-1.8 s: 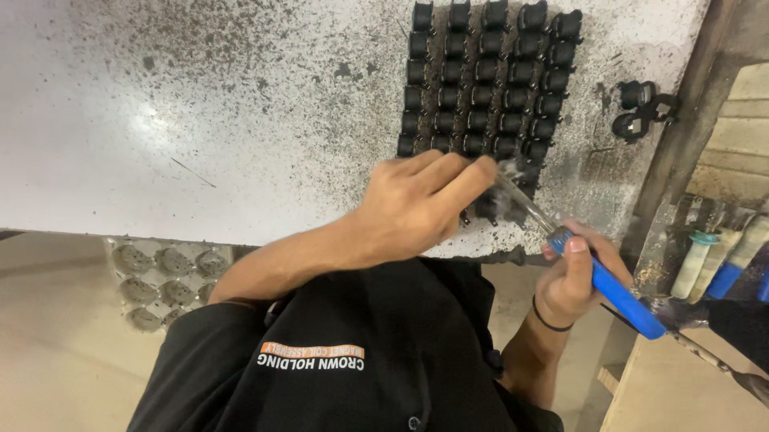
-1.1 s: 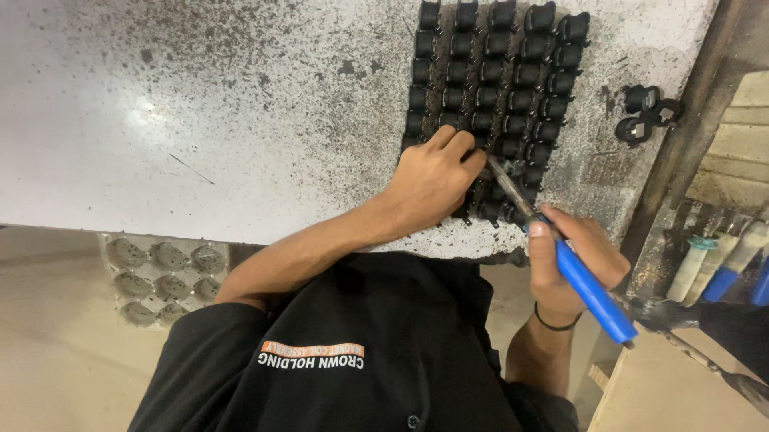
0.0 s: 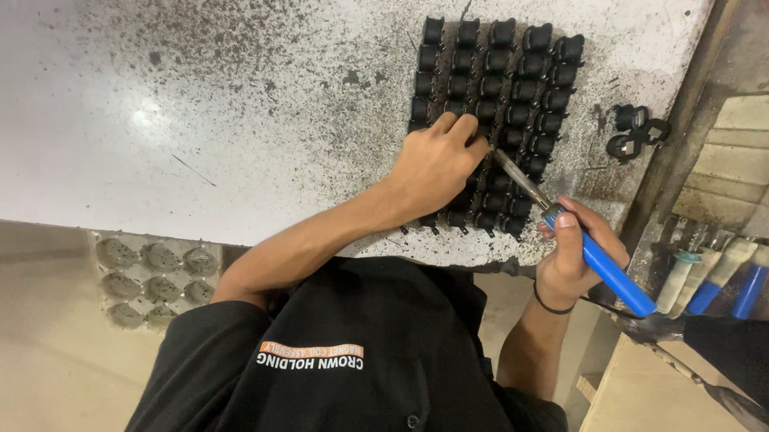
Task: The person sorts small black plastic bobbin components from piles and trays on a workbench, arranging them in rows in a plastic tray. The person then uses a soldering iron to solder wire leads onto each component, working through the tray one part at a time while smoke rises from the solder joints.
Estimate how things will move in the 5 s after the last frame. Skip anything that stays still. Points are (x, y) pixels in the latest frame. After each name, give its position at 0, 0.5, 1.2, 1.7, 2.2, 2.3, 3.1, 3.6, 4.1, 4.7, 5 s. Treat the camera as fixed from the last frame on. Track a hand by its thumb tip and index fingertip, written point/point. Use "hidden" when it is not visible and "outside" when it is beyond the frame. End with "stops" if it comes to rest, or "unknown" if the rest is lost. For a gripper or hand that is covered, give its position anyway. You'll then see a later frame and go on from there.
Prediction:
blue-handled soldering iron: (578, 236) (581, 237) (584, 210) (596, 206) (602, 191) (600, 183) (608, 179) (611, 152) (612, 138) (623, 120) (621, 114)
thin solder wire: (491, 146) (491, 146) (495, 122) (495, 126) (505, 95) (507, 96) (511, 79) (514, 68) (516, 68) (518, 31) (520, 43)
left hand: (463, 160)/(474, 148) (465, 159)/(479, 144) (467, 134)/(480, 121) (472, 142)/(486, 121) (477, 103)/(495, 84) (473, 111)/(488, 95) (506, 72)/(531, 56) (481, 83)/(494, 70) (487, 84)/(501, 65) (490, 35)/(508, 18) (490, 54)/(503, 40)
right hand: (567, 215)/(569, 200) (564, 210)/(568, 198) (574, 188)/(577, 173) (582, 179)/(584, 165) (591, 168)/(596, 156) (589, 162)/(593, 150) (605, 152)/(604, 143) (602, 128)/(604, 117) (588, 116)/(597, 106) (614, 96)/(614, 86) (609, 90)/(613, 81)

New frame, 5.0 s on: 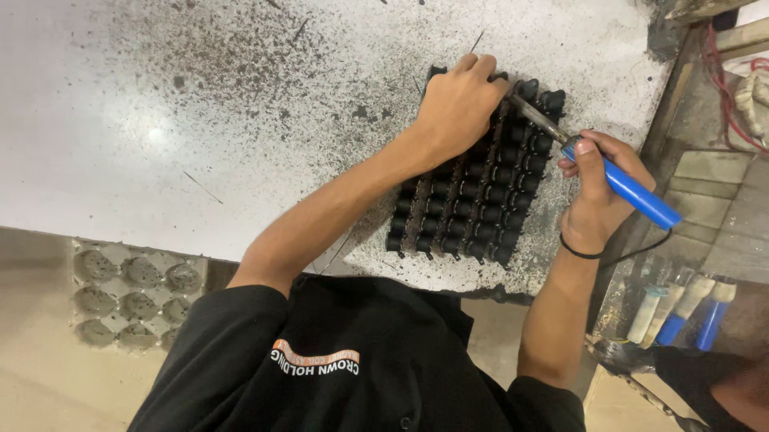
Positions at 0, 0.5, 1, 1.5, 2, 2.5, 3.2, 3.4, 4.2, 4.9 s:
blue-handled soldering iron: (595, 162) (605, 160) (572, 158) (571, 155) (566, 145) (567, 186) (558, 173) (577, 190) (549, 205) (549, 239)
thin solder wire: (508, 94) (493, 90) (476, 85) (481, 90) (474, 98) (466, 106) (480, 111) (466, 102) (476, 134) (459, 153)
left hand: (482, 101)/(494, 90) (480, 93)/(488, 84) (448, 94)/(460, 84) (453, 101)/(460, 95) (463, 103)/(474, 88) (441, 119)/(454, 107) (454, 126)/(464, 112) (442, 118)/(453, 103) (452, 150)/(463, 134) (440, 165)/(449, 152)
right hand: (585, 141)/(588, 133) (593, 138)/(594, 130) (562, 138)/(563, 128) (553, 131)/(558, 122) (547, 126)/(553, 117) (558, 165)/(560, 153) (539, 153)/(548, 143) (563, 167)/(567, 155) (527, 180)/(539, 170) (539, 222)/(544, 210)

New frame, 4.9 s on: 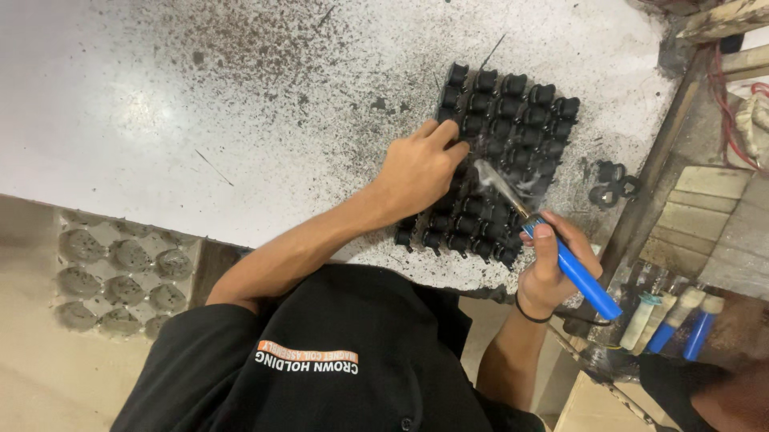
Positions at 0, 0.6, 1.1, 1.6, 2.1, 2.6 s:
blue-handled soldering iron: (553, 244) (547, 230) (540, 266) (528, 260) (530, 287) (505, 289)
thin solder wire: (470, 154) (467, 163) (464, 172) (468, 179) (456, 190) (465, 203)
left hand: (450, 164)/(459, 152) (456, 167)/(462, 155) (452, 175)/(460, 159) (456, 182)/(462, 166) (435, 192)/(454, 174) (441, 209)/(459, 193)
right hand: (545, 226)/(550, 215) (528, 213)/(542, 202) (535, 250)/(539, 236) (510, 235)/(524, 226) (525, 273)/(531, 259) (486, 261)/(504, 252)

